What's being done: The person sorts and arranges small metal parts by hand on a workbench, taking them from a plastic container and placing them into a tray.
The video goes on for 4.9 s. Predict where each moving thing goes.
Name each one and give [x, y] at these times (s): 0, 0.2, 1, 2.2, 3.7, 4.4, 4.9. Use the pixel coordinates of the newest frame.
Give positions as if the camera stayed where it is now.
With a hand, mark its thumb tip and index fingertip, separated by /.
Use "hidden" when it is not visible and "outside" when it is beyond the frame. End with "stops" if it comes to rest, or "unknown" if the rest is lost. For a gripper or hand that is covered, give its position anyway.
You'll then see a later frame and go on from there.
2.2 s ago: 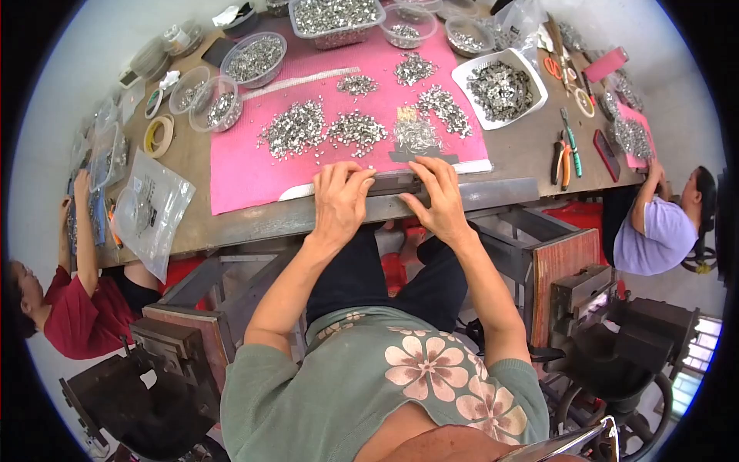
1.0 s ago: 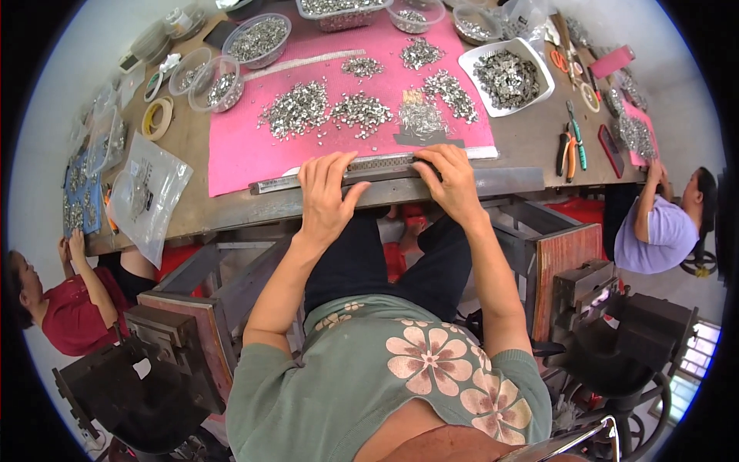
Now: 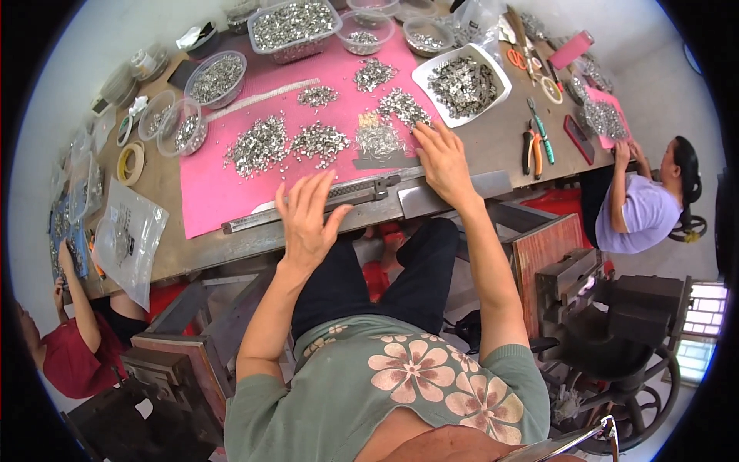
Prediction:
left hand: [344, 205]/[332, 172] [389, 162]/[388, 130] [403, 138]/[402, 131] [355, 190]/[352, 182] [343, 185]/[346, 177] [339, 183]/[341, 173] [339, 184]/[341, 171]
right hand: [420, 149]/[415, 132] [422, 159]/[416, 143] [426, 147]/[422, 142] [374, 186]/[375, 182] [361, 192]/[361, 186] [431, 136]/[435, 137] [379, 184]/[380, 181]

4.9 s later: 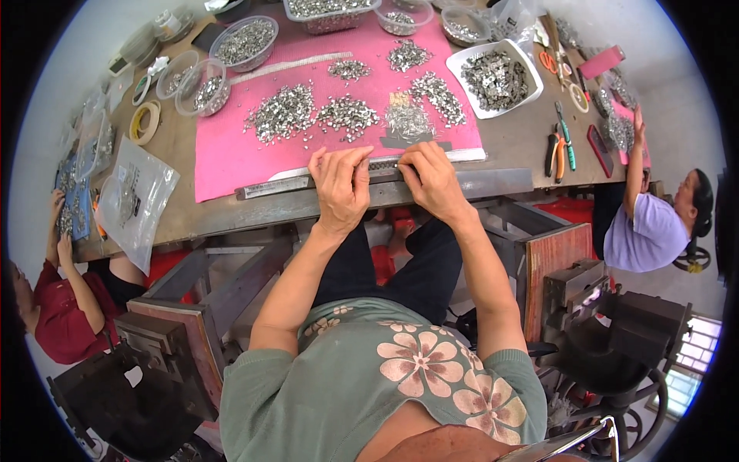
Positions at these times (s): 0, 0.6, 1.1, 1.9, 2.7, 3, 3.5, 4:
long dark metal assembly jig with sliding bar: [375, 171] [361, 174] [354, 175] [356, 176] [330, 179] stops
left hand: [364, 160]/[368, 147] [350, 189]/[348, 178] [390, 177]/[391, 168] [388, 168]/[387, 158] [299, 170]/[300, 155] [299, 153]/[297, 149] [305, 151]/[301, 147] [299, 154]/[296, 154]
right hand: [404, 166]/[405, 162] [406, 163]/[405, 156] [412, 158]/[411, 153] [410, 160]/[410, 154] [398, 154]/[399, 149] [322, 138]/[316, 134] [341, 144]/[344, 140] [353, 171]/[351, 166]

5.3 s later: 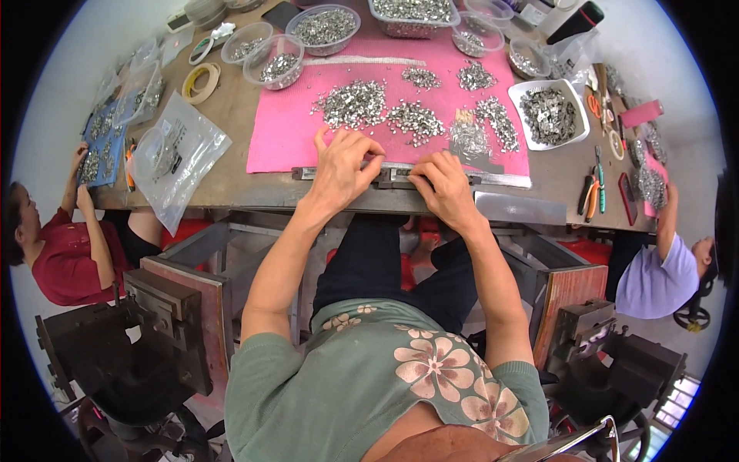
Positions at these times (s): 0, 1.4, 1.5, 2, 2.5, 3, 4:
left hand: [378, 158]/[377, 156] [370, 132]/[364, 132] [370, 133]/[363, 134] [364, 142]/[361, 138] [362, 144]/[357, 141] [355, 144]/[354, 141] [409, 174]/[408, 168]
right hand: [413, 177]/[418, 173] [421, 173]/[426, 171] [420, 174]/[425, 172] [387, 137]/[383, 118] [400, 152]/[393, 142] [388, 134]/[386, 130] [430, 172]/[435, 167]

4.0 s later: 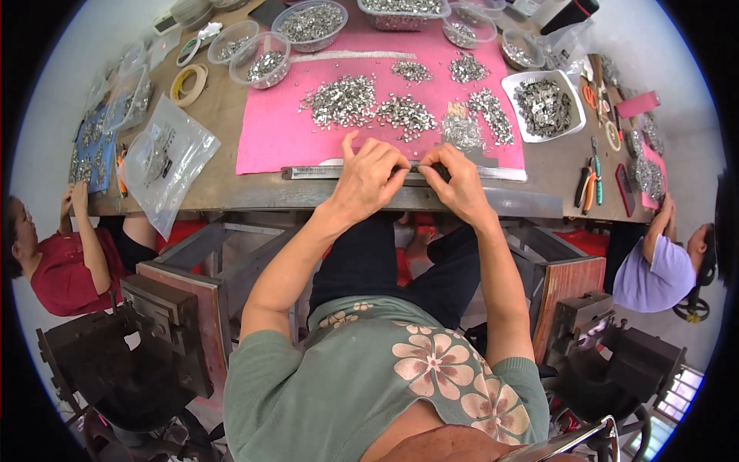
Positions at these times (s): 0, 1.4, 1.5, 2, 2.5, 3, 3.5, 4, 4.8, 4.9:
left hand: [401, 171]/[400, 165] [344, 130]/[342, 124] [344, 131]/[341, 126] [346, 130]/[343, 126] [412, 172]/[410, 167] [385, 145]/[384, 140] [367, 129]/[364, 127] [353, 140]/[352, 135] [420, 175]/[421, 169] [414, 171]/[417, 163]
right hand: [424, 168]/[428, 163] [392, 132]/[394, 129] [389, 132]/[391, 128] [381, 131]/[384, 128] [431, 174]/[433, 169] [430, 177]/[431, 171] [441, 170]/[443, 164] [447, 168]/[449, 164] [452, 165]/[456, 160] [452, 165]/[455, 161]

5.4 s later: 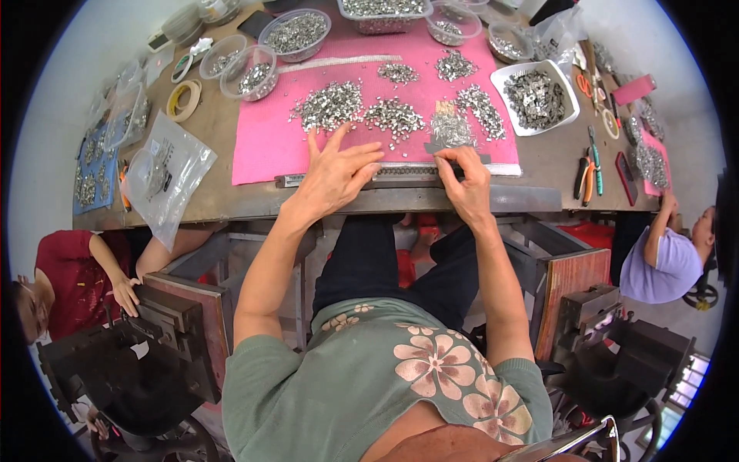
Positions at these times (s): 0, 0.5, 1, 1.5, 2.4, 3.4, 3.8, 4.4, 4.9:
left hand: [374, 165]/[378, 153] [380, 150]/[376, 144] [385, 150]/[378, 144] [391, 151]/[385, 145] [380, 169]/[377, 165] [371, 160]/[374, 154] [382, 169]/[378, 161] [390, 169]/[382, 158] [400, 150]/[399, 123]
right hand: [438, 160]/[440, 155] [404, 152]/[406, 148] [403, 148]/[406, 142] [404, 148]/[405, 142] [399, 172]/[400, 165] [392, 165]/[391, 160] [397, 143]/[396, 139] [405, 164]/[405, 161] [419, 150]/[410, 131]

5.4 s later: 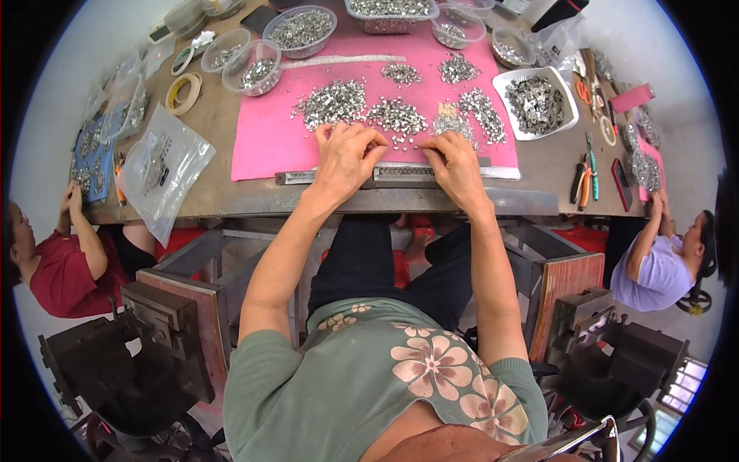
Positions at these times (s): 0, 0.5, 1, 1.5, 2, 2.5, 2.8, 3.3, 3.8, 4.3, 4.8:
long dark metal assembly jig with sliding bar: [376, 174] [376, 174] [376, 174] [376, 174] [376, 174] [376, 174] [376, 174] [376, 174] [395, 178] [399, 176] [387, 173]
left hand: [383, 149]/[381, 145] [394, 150]/[391, 145] [399, 149]/[397, 145] [397, 171]/[394, 165] [388, 143]/[388, 138] [389, 137]/[388, 135] [389, 136]/[389, 134] [398, 154]/[396, 150] [410, 171]/[410, 165] [402, 170]/[395, 159] [394, 141]/[383, 139]
right hand: [428, 150]/[423, 144] [416, 147]/[420, 143] [414, 149]/[423, 147] [414, 167]/[418, 164] [412, 146]/[415, 140] [419, 168]/[421, 163] [415, 160]/[415, 154] [412, 145]/[413, 141] [427, 173]/[427, 167] [414, 141]/[412, 136] [428, 170]/[430, 164]

